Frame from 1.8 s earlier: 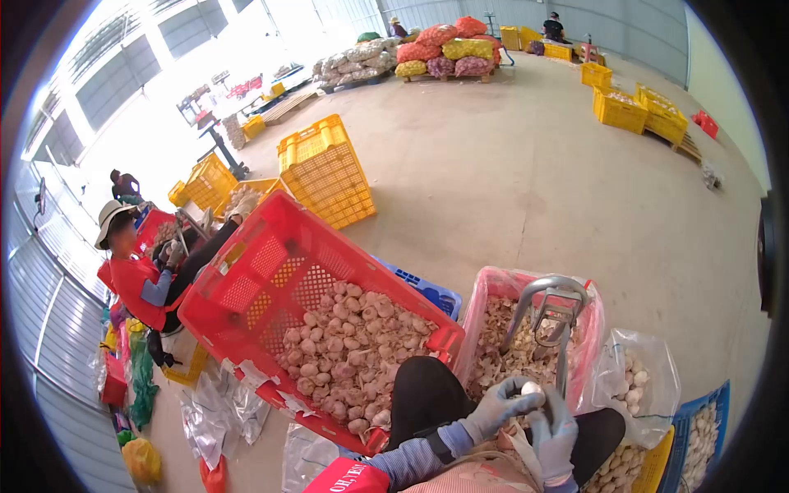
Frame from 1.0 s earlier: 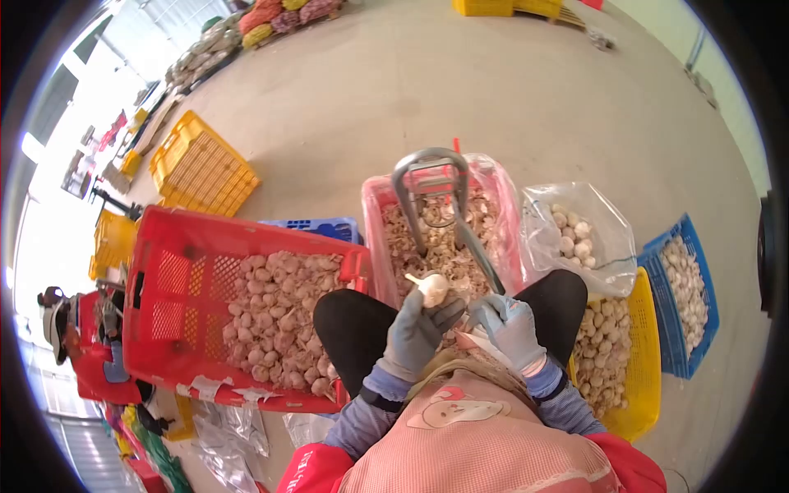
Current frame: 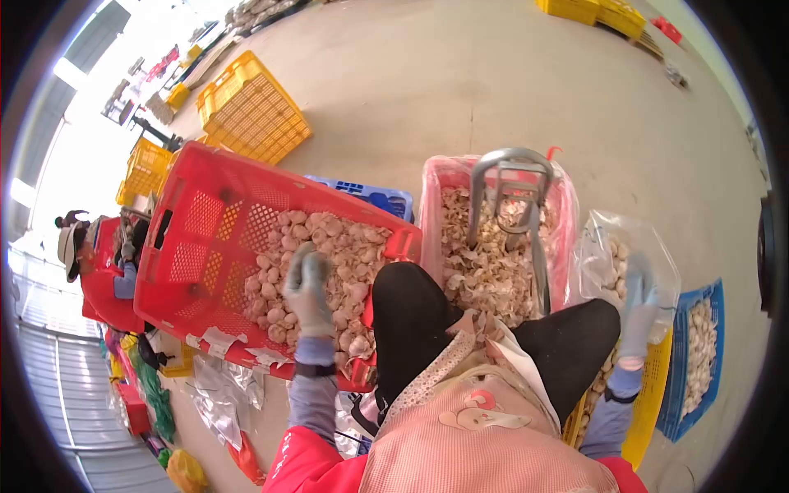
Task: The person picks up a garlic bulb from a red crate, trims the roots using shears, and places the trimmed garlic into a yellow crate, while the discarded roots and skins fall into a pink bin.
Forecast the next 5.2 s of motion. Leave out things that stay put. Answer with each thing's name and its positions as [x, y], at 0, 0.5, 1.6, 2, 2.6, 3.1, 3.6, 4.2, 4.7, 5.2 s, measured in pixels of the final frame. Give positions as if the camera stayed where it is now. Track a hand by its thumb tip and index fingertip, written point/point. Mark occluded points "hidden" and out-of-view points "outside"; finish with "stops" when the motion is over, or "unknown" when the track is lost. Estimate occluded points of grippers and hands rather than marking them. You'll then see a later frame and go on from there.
pinkish garlic bulb: hidden [329, 244] [439, 254] [517, 338] [489, 325] [495, 261] [500, 249] [507, 281] [510, 315] [509, 316]
metal lever shears: [539, 259] [550, 238] [538, 253] [538, 253] [538, 253] [532, 257] [540, 259] [532, 261] stops
left hand: [311, 256]/[310, 244] [336, 250]/[323, 237] [427, 254]/[440, 244] [514, 350]/[516, 312] [486, 339]/[490, 293] [498, 276]/[485, 238] [511, 259]/[484, 224] [508, 291]/[506, 265] [513, 330]/[506, 294] [513, 333]/[512, 295]
right hand: [632, 273]/[635, 258] [529, 269]/[536, 257] [510, 309]/[527, 273] [530, 308]/[519, 312] [499, 324]/[491, 326] [534, 292]/[536, 278] [544, 290]/[538, 290] [537, 291]/[544, 267] [522, 318]/[515, 301] [528, 312]/[528, 307]

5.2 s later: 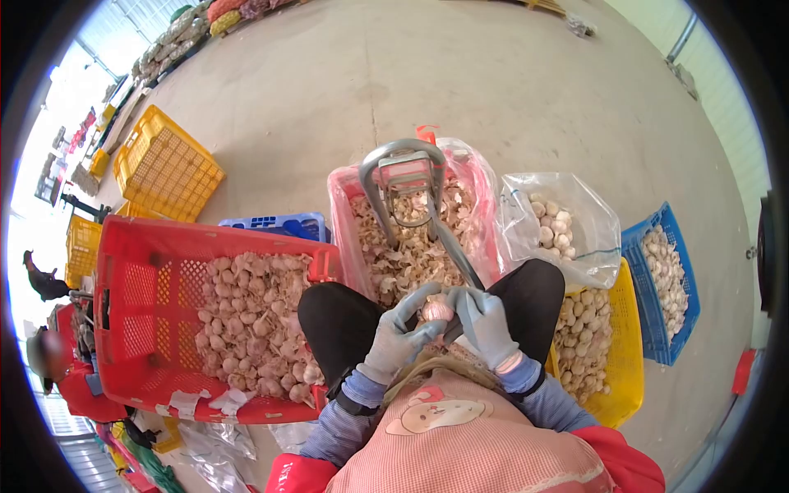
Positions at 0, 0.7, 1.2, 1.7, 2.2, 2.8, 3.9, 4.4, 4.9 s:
pinkish garlic bulb: [436, 309] [420, 248] [458, 294] [419, 290] [417, 250] [433, 273] hidden hidden hidden
metal lever shears: [452, 246] [448, 239] [448, 240] [448, 240] [450, 237] [438, 237] [462, 224] stops
left hand: [443, 325]/[433, 288] [426, 254]/[411, 232] [447, 316]/[447, 295] [429, 308]/[412, 266] [426, 260]/[415, 234] [449, 288]/[442, 255] [285, 285]/[267, 274] [291, 302]/[269, 297] [302, 265]/[276, 273]
right hand: [456, 299]/[456, 294] [451, 268]/[455, 252] [457, 290]/[449, 281] [484, 267]/[479, 259] [456, 279]/[456, 276] [443, 265]/[455, 265] [447, 265]/[446, 267] [450, 262]/[447, 257] [451, 261]/[448, 257]

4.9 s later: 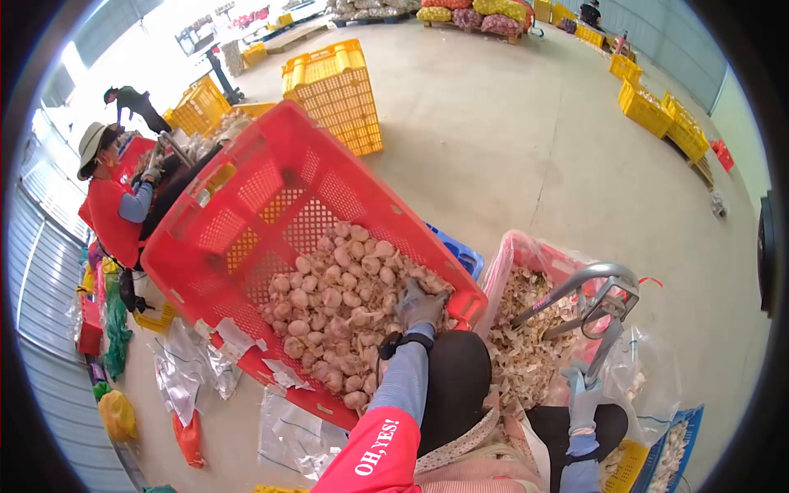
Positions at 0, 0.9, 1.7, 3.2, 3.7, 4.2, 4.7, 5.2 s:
white garlic bulb: hidden [429, 333] [551, 406] [564, 361] [581, 347] [582, 349] [572, 393] [575, 423]
metal lever shears: [604, 348] [596, 349] [594, 365] [587, 361] [598, 367] [603, 364] [591, 363] [591, 363]
left hand: [445, 293]/[411, 281] [408, 316]/[431, 289] [550, 417]/[545, 385] [569, 380]/[563, 344] [584, 358]/[582, 342] [581, 354]/[584, 342] [572, 406]/[573, 381] [578, 429]/[575, 405]
right hand: [573, 372]/[572, 367] [570, 373]/[577, 364] [571, 396]/[556, 398] [578, 388]/[578, 383] [591, 400]/[585, 396] [599, 399]/[592, 396] [591, 402]/[581, 390] [600, 416]/[562, 421]

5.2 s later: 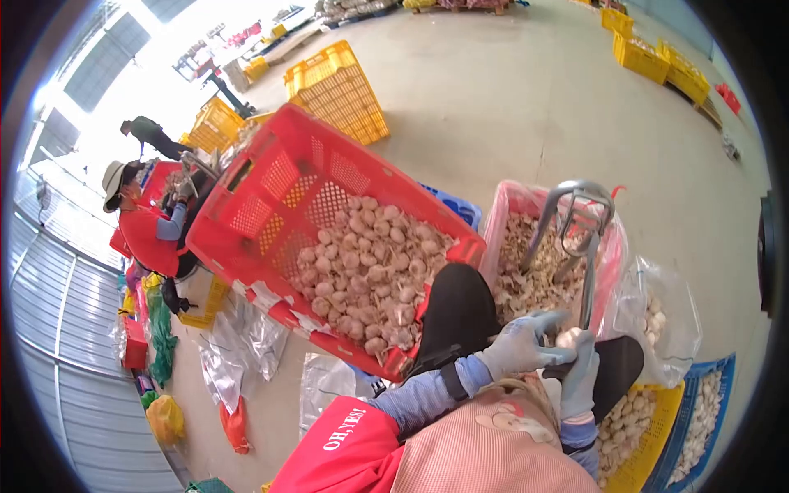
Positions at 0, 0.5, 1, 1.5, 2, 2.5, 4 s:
white garlic bulb: [568, 340] [551, 355] [538, 341] [540, 361] [548, 362] [543, 364] [564, 330]
left hand: [570, 345]/[567, 322] [557, 366]/[560, 330] [534, 357]/[542, 317] [541, 376]/[554, 345] [543, 349]/[548, 332] [542, 377]/[557, 339] [560, 345]/[566, 311]
right hand: [593, 331]/[558, 342] [572, 337]/[551, 353] [553, 350]/[556, 332] [585, 346]/[577, 348] [570, 347]/[547, 352] [567, 348]/[548, 353] [579, 342]/[565, 332]

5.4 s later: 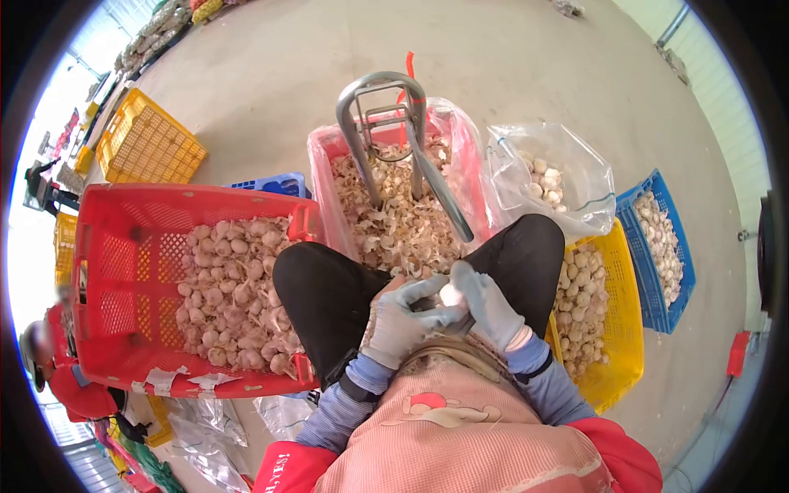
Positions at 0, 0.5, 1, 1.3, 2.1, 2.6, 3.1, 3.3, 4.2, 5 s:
white garlic bulb: [452, 295] [455, 294] [426, 291] [426, 283] [396, 209] [395, 185] [395, 176] [409, 212] hidden hidden
metal lever shears: [440, 191] [440, 191] [440, 191] [440, 191] [433, 180] [434, 175] [428, 184] [430, 166] [449, 183] [437, 164]
left hand: [454, 313]/[445, 292] [442, 299]/[438, 281] [448, 303]/[426, 270] [444, 306]/[420, 249] [412, 222]/[387, 194] [412, 192]/[385, 176] [401, 181]/[390, 171] [416, 219]/[411, 200] [247, 288]/[239, 286] [379, 235]/[368, 205]
right hand: [458, 268]/[441, 295] [462, 261]/[432, 288] [450, 274]/[441, 272] [428, 282]/[419, 281] [432, 213]/[438, 199] [443, 219]/[443, 213] [432, 209]/[441, 191] [438, 225]/[450, 178] [484, 226]/[484, 207] [481, 215]/[458, 217]

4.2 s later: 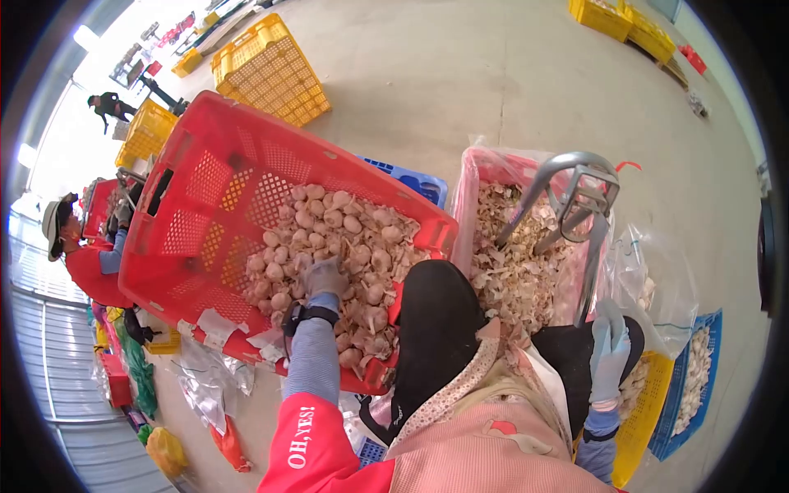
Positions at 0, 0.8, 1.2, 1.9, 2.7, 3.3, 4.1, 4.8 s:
white garlic bulb: hidden [529, 292] [553, 257] [564, 320] [558, 254] [563, 255] [597, 330] [564, 344]
metal lever shears: [590, 271] [624, 281] [595, 272] [603, 277] [604, 267] [578, 273] [586, 278] [586, 278]
left hand: [345, 270]/[336, 263] [537, 305]/[532, 267] [564, 267]/[536, 229] [556, 333]/[555, 299] [568, 269]/[555, 245] [570, 262]/[560, 245] [542, 333]/[544, 297] [585, 368]/[577, 331]
right hand: [602, 324]/[607, 305] [629, 336]/[609, 324] [586, 322]/[579, 314] [561, 344]/[585, 309] [601, 320]/[591, 314] [571, 300]/[576, 291] [623, 323]/[581, 330] [578, 332]/[573, 329]

